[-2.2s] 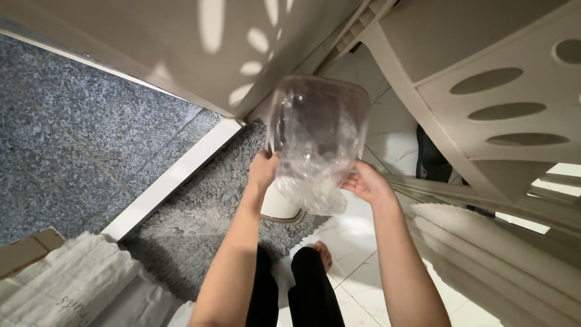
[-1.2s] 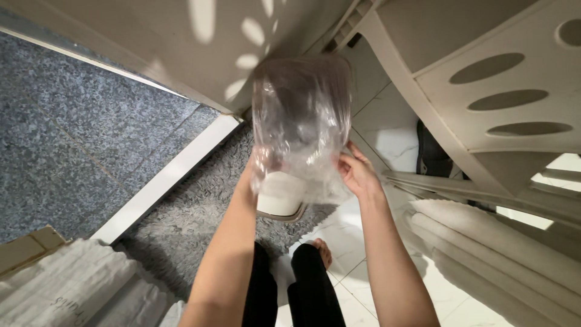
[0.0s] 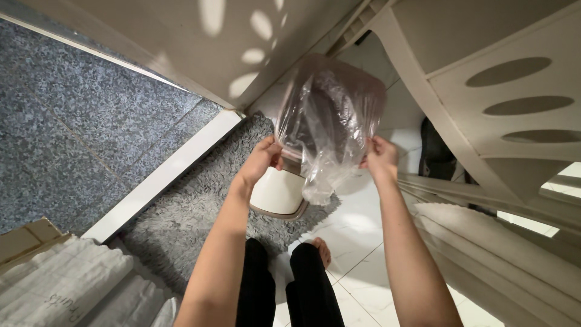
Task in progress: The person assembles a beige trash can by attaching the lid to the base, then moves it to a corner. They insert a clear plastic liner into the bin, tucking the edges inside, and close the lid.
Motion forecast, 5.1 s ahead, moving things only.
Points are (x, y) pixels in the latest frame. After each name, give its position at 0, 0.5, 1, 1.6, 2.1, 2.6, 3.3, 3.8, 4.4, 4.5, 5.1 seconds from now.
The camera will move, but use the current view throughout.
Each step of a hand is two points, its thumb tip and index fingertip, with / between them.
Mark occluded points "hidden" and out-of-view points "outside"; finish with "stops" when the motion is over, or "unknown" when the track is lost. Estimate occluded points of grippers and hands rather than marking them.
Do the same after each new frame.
beige-brown trash bin: (330, 114) (317, 115) (318, 115) (328, 121) (325, 114) (319, 112) (318, 116) (317, 120) (325, 117) (325, 115) (311, 108)
clear plastic liner bag: (329, 132) (316, 133) (330, 123) (325, 118) (326, 114) (318, 111) (319, 115) (319, 116) (326, 114) (326, 112) (312, 108)
left hand: (277, 149)/(285, 143) (270, 131)/(264, 121) (271, 138)/(266, 122) (289, 141)/(287, 105) (316, 128)/(317, 122) (299, 133)/(295, 127) (305, 147)/(298, 127) (304, 129)/(296, 115) (306, 123)/(307, 112) (305, 126)/(307, 119) (257, 102)/(257, 93)
right hand: (367, 141)/(365, 138) (362, 151)/(374, 140) (350, 135)/(355, 133) (297, 143)/(304, 139) (306, 144)/(306, 135) (308, 141)/(307, 119) (316, 144)/(309, 121) (311, 132)/(306, 125) (309, 129)/(307, 121) (311, 127)/(311, 120) (341, 138)/(340, 136)

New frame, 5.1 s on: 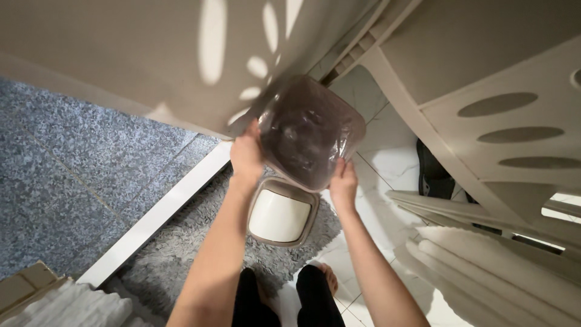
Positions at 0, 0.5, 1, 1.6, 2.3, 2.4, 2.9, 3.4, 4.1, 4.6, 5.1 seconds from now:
beige and white swing lid: (281, 213) (281, 213) (281, 213) (281, 213) (287, 207) (287, 206) (281, 212) (280, 226) (307, 130) (307, 123) (309, 127)
left hand: (256, 132)/(256, 123) (260, 145)/(247, 120) (263, 145)/(251, 119) (264, 189)/(251, 185) (274, 193)/(263, 186) (280, 191)/(265, 180) (250, 201)/(239, 186) (229, 253)/(213, 229) (258, 142)/(241, 135) (255, 144)/(250, 139) (274, 162)/(266, 156)
right hand: (341, 162)/(339, 160) (299, 145)/(291, 133) (302, 144)/(302, 139) (334, 206)/(334, 202) (313, 206)/(321, 188) (311, 200)/(315, 182) (310, 208)/(313, 192) (339, 226)/(348, 201) (363, 133)/(372, 113) (356, 123)/(362, 100) (357, 135)/(363, 113)

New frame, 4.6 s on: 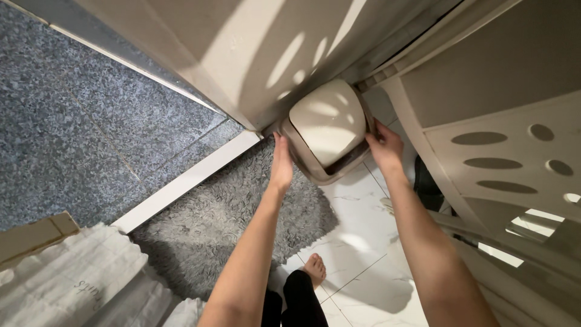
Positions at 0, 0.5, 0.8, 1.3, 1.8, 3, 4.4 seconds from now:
left hand: (282, 139)/(275, 134) (291, 157)/(285, 151) (289, 153)/(283, 146) (296, 158)/(283, 143) (286, 174)/(279, 162) (227, 202)/(273, 172) (221, 219)/(266, 184)
right hand: (367, 135)/(375, 117) (366, 145)/(374, 127) (361, 146)/(374, 122) (325, 129)/(325, 105) (388, 152)/(377, 142) (473, 216)/(414, 183) (471, 225)/(410, 197)

